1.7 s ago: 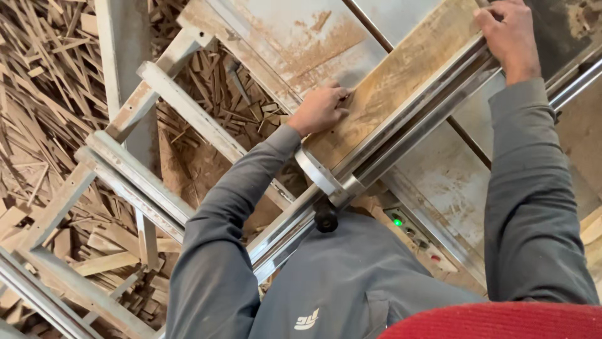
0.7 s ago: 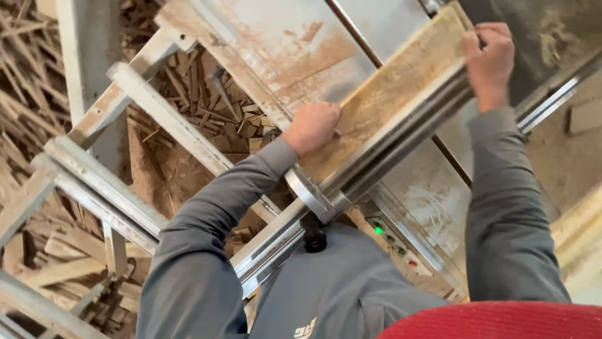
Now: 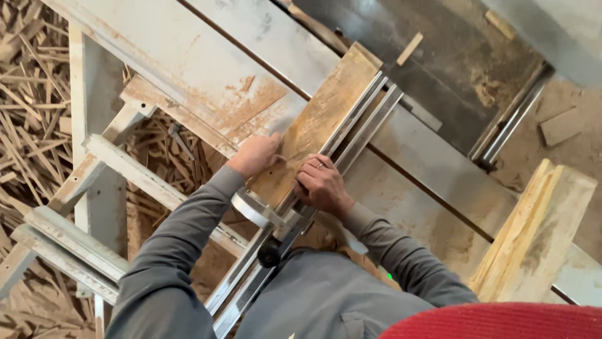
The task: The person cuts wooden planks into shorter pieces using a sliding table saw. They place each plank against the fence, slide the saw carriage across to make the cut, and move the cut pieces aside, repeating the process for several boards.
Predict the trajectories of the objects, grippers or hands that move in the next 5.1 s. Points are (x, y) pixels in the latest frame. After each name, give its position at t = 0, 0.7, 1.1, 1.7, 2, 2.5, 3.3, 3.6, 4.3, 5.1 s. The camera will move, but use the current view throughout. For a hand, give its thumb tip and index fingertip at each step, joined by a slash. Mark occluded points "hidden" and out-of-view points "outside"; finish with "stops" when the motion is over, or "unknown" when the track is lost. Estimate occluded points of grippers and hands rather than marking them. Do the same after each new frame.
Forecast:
short bundle of wooden planks: (315, 127) (317, 138) (313, 136) (317, 137) (318, 137) (319, 138) outside outside outside outside
bundle of wide wooden planks: hidden hidden hidden hidden hidden hidden hidden hidden (528, 251) (559, 282)
sliding saw carriage with fence: (348, 135) (348, 142) (345, 139) (346, 142) (344, 145) (342, 140) (385, 165) stops
left hand: (283, 159)/(272, 145) (280, 152)/(270, 138) (278, 154)/(270, 137) (274, 153)/(266, 138) (272, 157)/(265, 143) (278, 149)/(275, 146) (488, 301)/(505, 278) (418, 260)/(423, 249) (394, 244)/(395, 242) (425, 268)/(421, 265)
right hand: (294, 181)/(300, 180) (295, 182)/(302, 179) (295, 180)/(302, 179) (296, 183)/(302, 183) (296, 186)/(301, 186) (290, 184)/(295, 183) (523, 301)/(512, 289) outside (487, 281)/(548, 277) (533, 296)/(582, 293)

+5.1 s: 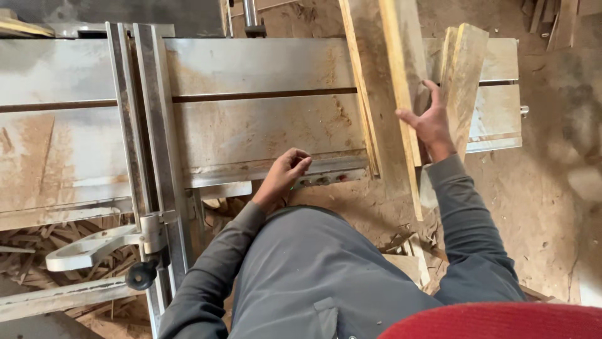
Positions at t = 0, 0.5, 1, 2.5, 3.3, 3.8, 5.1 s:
bundle of wide wooden planks: (404, 85) (390, 76) (397, 78) (300, 74) (251, 35) (266, 22) outside
metal flip stop with black knob: (94, 248) (94, 248) (94, 248) (94, 248) (94, 248) (94, 248) (100, 231)
left hand: (310, 160)/(310, 160) (368, 111)/(375, 111) (386, 102)/(373, 98) (268, 72)/(274, 71) (255, 94)/(251, 81) (271, 110)/(257, 89) outside
right hand: (396, 112)/(423, 80) (375, 120)/(411, 73) (413, 111)/(420, 71) (304, 119)/(336, 81) (281, 145)/(291, 101) (272, 137)/(284, 97) (119, 248)/(88, 220)

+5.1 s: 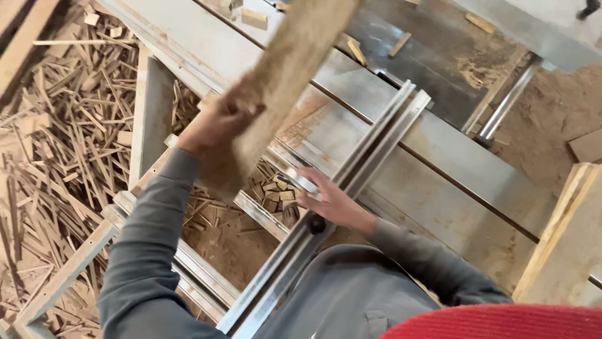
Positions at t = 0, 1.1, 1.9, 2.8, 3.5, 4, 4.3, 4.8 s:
bundle of wide wooden planks: (277, 80) (357, 128) (347, 126) (353, 124) (348, 131) (347, 131) (353, 133) (391, 156)
sliding saw carriage with fence: (376, 146) (376, 146) (376, 146) (376, 146) (379, 134) (381, 134) (383, 140) (422, 173)
left hand: (260, 110)/(253, 72) (328, 127)/(334, 118) (316, 196)/(312, 172) (299, 194)/(300, 174) (324, 159)/(315, 146) (322, 159)/(313, 142) (331, 149)/(328, 140) (369, 178)/(358, 162)
right hand: (302, 202)/(299, 171) (340, 196)/(330, 174) (325, 162)/(318, 152) (322, 167)/(318, 156) (338, 170)/(338, 162) (340, 166)/(339, 162) (345, 166)/(346, 163) (380, 198)/(384, 195)

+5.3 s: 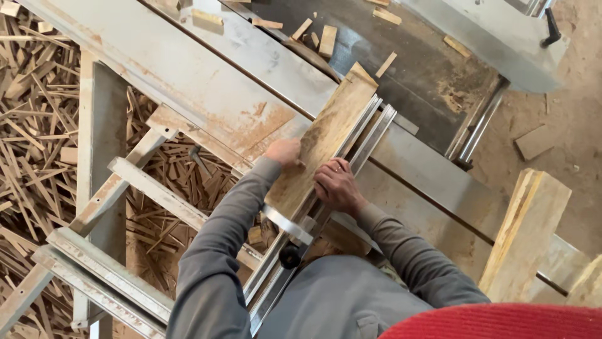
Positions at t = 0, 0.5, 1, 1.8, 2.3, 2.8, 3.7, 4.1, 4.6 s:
bundle of wide wooden planks: (320, 141) (329, 140) (330, 137) (341, 161) (352, 192) (397, 212) (416, 217) stops
sliding saw carriage with fence: (350, 151) (360, 151) (359, 148) (370, 164) (382, 193) (438, 215) (441, 220) stops
small wooden offcut block: hidden hidden hidden (387, 101) (387, 101) (387, 101) (387, 101) (395, 92) (453, 87)
left hand: (303, 169)/(294, 152) (308, 167)/(297, 150) (307, 166)/(295, 147) (316, 179)/(304, 158) (333, 205)/(320, 181) (385, 231)/(367, 208) (403, 239)/(384, 218) stops
right hand: (312, 185)/(314, 182) (323, 179)/(325, 175) (326, 173)/(327, 170) (343, 197)/(344, 193) (357, 232)/(357, 229) (452, 254)/(455, 253) (410, 116)/(380, 87) (418, 111)/(399, 77) (459, 103)/(472, 75)

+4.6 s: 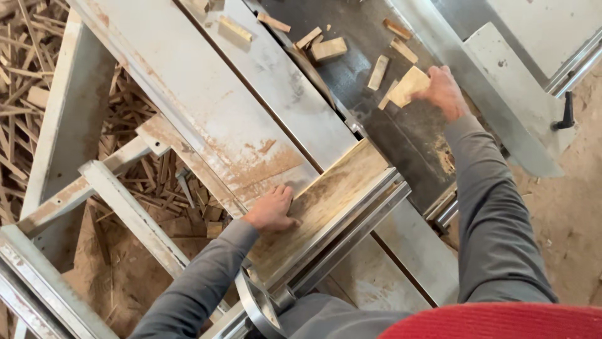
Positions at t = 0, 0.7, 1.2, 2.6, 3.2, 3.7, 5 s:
bundle of wide wooden planks: (320, 209) (317, 203) (318, 206) (325, 199) (440, 183) (395, 248) (334, 201)
small wooden offcut block: (409, 87) (354, 10) hidden hidden hidden hidden hidden
left hand: (299, 226)/(289, 198) (296, 223)/(288, 196) (296, 225)/(290, 198) (317, 213)/(308, 202) (345, 205)/(354, 185) (375, 214)/(390, 188) (278, 237)/(284, 207)
right hand: (406, 102)/(426, 76) (368, 4)/outside unknown

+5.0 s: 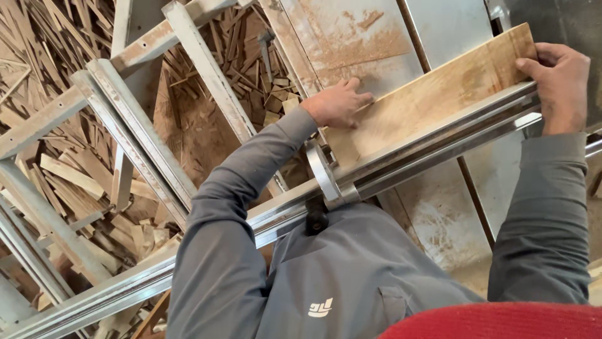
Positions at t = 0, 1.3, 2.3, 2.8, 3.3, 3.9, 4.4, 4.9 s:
bundle of wide wooden planks: (433, 104) (413, 105) (412, 106) (409, 110) (409, 107) (407, 103) (401, 91) outside
sliding saw carriage with fence: (450, 137) (442, 138) (454, 143) (448, 150) (443, 152) (441, 145) (446, 141) (446, 141)
left hand: (356, 129)/(371, 98) (360, 128)/(355, 111) (353, 117)/(347, 100) (358, 111)/(351, 96) (363, 110)/(357, 93) (372, 116)/(382, 81) (378, 83)/(369, 69) (496, 293)/(528, 285)
right hand: (519, 64)/(524, 49) (523, 66)/(522, 57) (374, 160)/(376, 159) (373, 162)/(377, 162) (369, 156)/(373, 156) (366, 153)/(371, 151) (368, 147)/(378, 136) (481, 299)/(505, 291)

